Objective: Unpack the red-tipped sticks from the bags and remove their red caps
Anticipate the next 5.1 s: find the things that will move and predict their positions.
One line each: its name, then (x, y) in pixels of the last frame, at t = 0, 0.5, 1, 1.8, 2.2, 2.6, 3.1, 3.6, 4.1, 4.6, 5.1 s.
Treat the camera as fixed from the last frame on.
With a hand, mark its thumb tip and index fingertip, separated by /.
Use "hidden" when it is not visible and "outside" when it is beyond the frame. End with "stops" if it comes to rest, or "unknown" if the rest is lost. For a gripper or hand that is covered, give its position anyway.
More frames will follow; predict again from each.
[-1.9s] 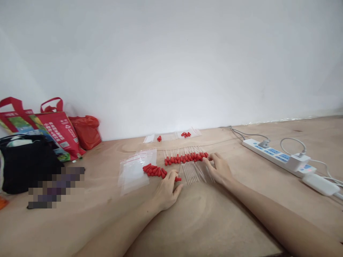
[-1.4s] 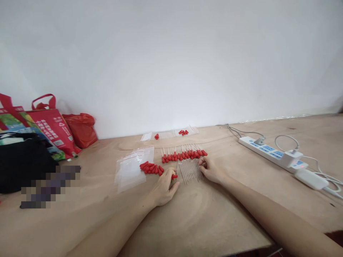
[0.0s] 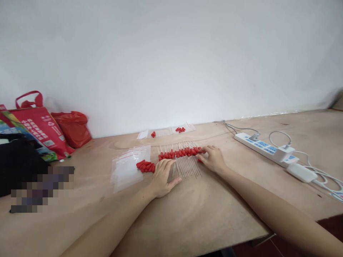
red cap: hidden (189, 148) (164, 172) (165, 183) (138, 164) (140, 158) (140, 162) hidden hidden hidden hidden
clear stick: hidden hidden hidden (172, 181) (181, 162) (173, 166) hidden hidden hidden hidden hidden
red cap: hidden hidden hidden hidden hidden hidden hidden (160, 157) (161, 155) (165, 178) (165, 182)
clear stick: hidden hidden hidden hidden hidden hidden hidden (158, 150) (167, 147) (173, 176) (173, 181)
left hand: (180, 179)/(177, 162) (169, 173)/(172, 169) (168, 172)/(168, 174) (161, 182)/(157, 189) (136, 171)/(140, 165) (137, 158)/(136, 157) (139, 159)/(140, 160) (159, 159)/(157, 159) (163, 155)/(161, 158) (163, 179)/(163, 179) (166, 182)/(166, 184)
right hand: (197, 155)/(199, 153) (190, 152)/(187, 150) (178, 173)/(175, 166) (179, 177)/(180, 177) (183, 163)/(179, 162) (172, 165)/(173, 168) (165, 178)/(171, 172) (186, 163)/(186, 163) (191, 160)/(190, 160) (175, 179)/(173, 173) (175, 181)/(175, 181)

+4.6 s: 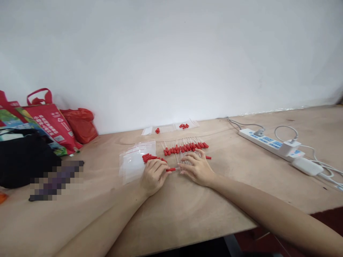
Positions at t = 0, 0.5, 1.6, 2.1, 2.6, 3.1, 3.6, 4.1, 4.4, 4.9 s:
red cap: (171, 170) (171, 174) (149, 153) hidden hidden hidden hidden hidden hidden hidden
clear stick: (179, 168) (178, 173) (179, 159) hidden hidden hidden hidden hidden hidden hidden
red cap: hidden hidden hidden (165, 152) (163, 149) (170, 167) (170, 173) (163, 172) (145, 153) (146, 155)
clear stick: hidden hidden hidden hidden hidden (179, 165) (177, 172) (183, 168) (184, 155) hidden
left hand: (170, 171)/(169, 171) (172, 174)/(172, 176) (148, 154)/(145, 151) (161, 153)/(157, 154) (161, 151)/(158, 154) (166, 169)/(168, 168) (170, 174)/(172, 173) (161, 172)/(164, 174) (144, 157)/(147, 150) (145, 151)/(146, 152)
right hand: (181, 171)/(178, 166) (181, 173)/(181, 173) (179, 159)/(181, 162) (180, 157)/(184, 157) (190, 155)/(190, 154) (183, 168)/(179, 161) (182, 172)/(180, 172) (188, 167)/(186, 169) (188, 156)/(184, 155) (174, 163)/(177, 163)

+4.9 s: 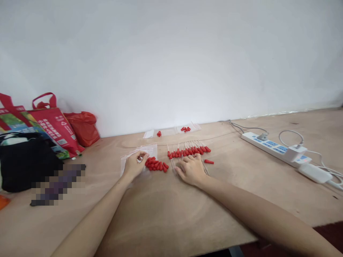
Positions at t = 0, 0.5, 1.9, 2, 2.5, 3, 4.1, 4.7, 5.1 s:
red cap: (169, 154) (169, 155) (170, 180) (171, 180) (146, 154) (146, 159) hidden hidden hidden
clear stick: hidden hidden (179, 179) (179, 179) (185, 161) hidden hidden hidden hidden
red cap: hidden hidden hidden hidden hidden hidden (169, 169) (172, 178) (156, 166)
clear stick: hidden hidden hidden hidden hidden hidden (180, 166) (180, 176) (186, 166)
left hand: (148, 155)/(148, 156) (170, 151)/(165, 155) (170, 179)/(170, 181) (168, 179)/(169, 182) (145, 157)/(144, 151) (143, 158)/(146, 156) (166, 169)/(166, 170) (170, 177)/(171, 179) (154, 167)/(157, 167)
right hand: (176, 168)/(180, 167) (192, 156)/(195, 162) (183, 178)/(183, 179) (184, 177)/(184, 179) (187, 161)/(184, 160) (178, 167)/(179, 166) (185, 169)/(182, 156) (183, 176)/(183, 177) (189, 165)/(188, 167)

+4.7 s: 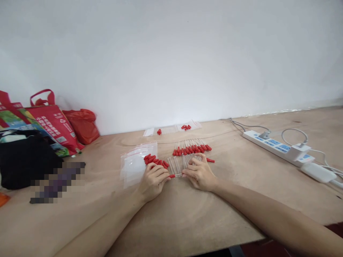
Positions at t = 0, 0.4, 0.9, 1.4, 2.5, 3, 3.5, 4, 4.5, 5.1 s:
red cap: (172, 176) (156, 164) (144, 156) hidden hidden hidden hidden hidden hidden hidden
clear stick: (180, 175) (186, 164) hidden hidden hidden hidden hidden hidden hidden hidden
red cap: hidden hidden hidden hidden (167, 172) (152, 168) (149, 152) hidden hidden (157, 154)
clear stick: hidden hidden hidden hidden (176, 171) (190, 163) (183, 162) hidden hidden hidden
red cap: hidden hidden hidden hidden hidden hidden hidden hidden (175, 146) (170, 171)
clear stick: hidden hidden hidden hidden hidden hidden hidden hidden (181, 140) (179, 171)
left hand: (170, 175)/(171, 177) (153, 165)/(157, 166) (139, 154)/(141, 150) (170, 152)/(168, 155) (169, 173)/(170, 169) (156, 168)/(158, 171) (149, 154)/(148, 151) (169, 149)/(167, 151) (174, 148)/(172, 150) (169, 172)/(170, 170)
right hand: (184, 174)/(183, 175) (189, 163)/(188, 165) (183, 163)/(181, 162) (187, 158)/(186, 159) (180, 171)/(177, 170) (190, 165)/(189, 168) (186, 162)/(182, 161) (186, 156)/(187, 160) (194, 153)/(192, 150) (182, 172)/(179, 170)

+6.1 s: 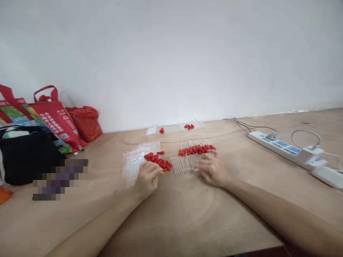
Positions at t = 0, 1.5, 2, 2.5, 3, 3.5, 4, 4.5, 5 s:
red cap: hidden hidden (174, 169) (175, 180) (173, 179) (154, 152) hidden hidden hidden
clear stick: hidden hidden (185, 168) (183, 178) (185, 176) (193, 162) hidden hidden hidden
red cap: hidden hidden (176, 152) (176, 152) (176, 152) (176, 152) (176, 152) (173, 145) (173, 176)
clear stick: hidden hidden (179, 146) (179, 146) (179, 146) (179, 146) (179, 146) (179, 141) (181, 175)
right hand: (196, 168)/(194, 170) (199, 157)/(198, 158) (189, 169)/(187, 153) (188, 178)/(185, 178) (194, 174)/(191, 175) (194, 159)/(190, 159) (189, 163)/(193, 167) (196, 155)/(196, 150) (185, 174)/(183, 172)

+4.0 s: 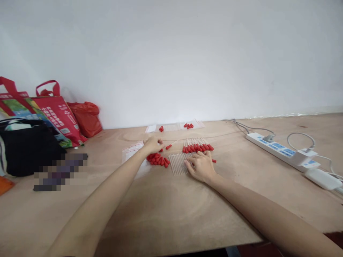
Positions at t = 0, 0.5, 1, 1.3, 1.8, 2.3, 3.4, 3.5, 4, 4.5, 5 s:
red cap: (168, 147) (169, 142) (168, 170) (171, 174) (162, 167) (147, 146) hidden hidden hidden hidden hidden
clear stick: (175, 143) (177, 139) (177, 170) (177, 173) (184, 167) (191, 159) hidden hidden hidden hidden hidden
red-capped clear stick: hidden hidden hidden hidden hidden hidden hidden hidden (186, 158) (181, 173) (182, 176)
left hand: (166, 145)/(162, 147) (170, 145)/(168, 144) (169, 171)/(170, 169) (168, 173)/(168, 177) (159, 170)/(159, 174) (146, 149)/(145, 145) (182, 176)/(175, 163) (179, 174)/(173, 161) (174, 168)/(173, 156) (177, 172)/(176, 174) (175, 174)/(174, 178)
right hand: (186, 161)/(190, 165) (194, 153)/(194, 149) (182, 171)/(179, 170) (183, 173)/(183, 174) (193, 167)/(191, 168) (193, 157)/(190, 158) (192, 149)/(193, 150) (193, 148)/(193, 151) (195, 156)/(191, 156) (184, 175)/(184, 172) (188, 177)/(190, 178)

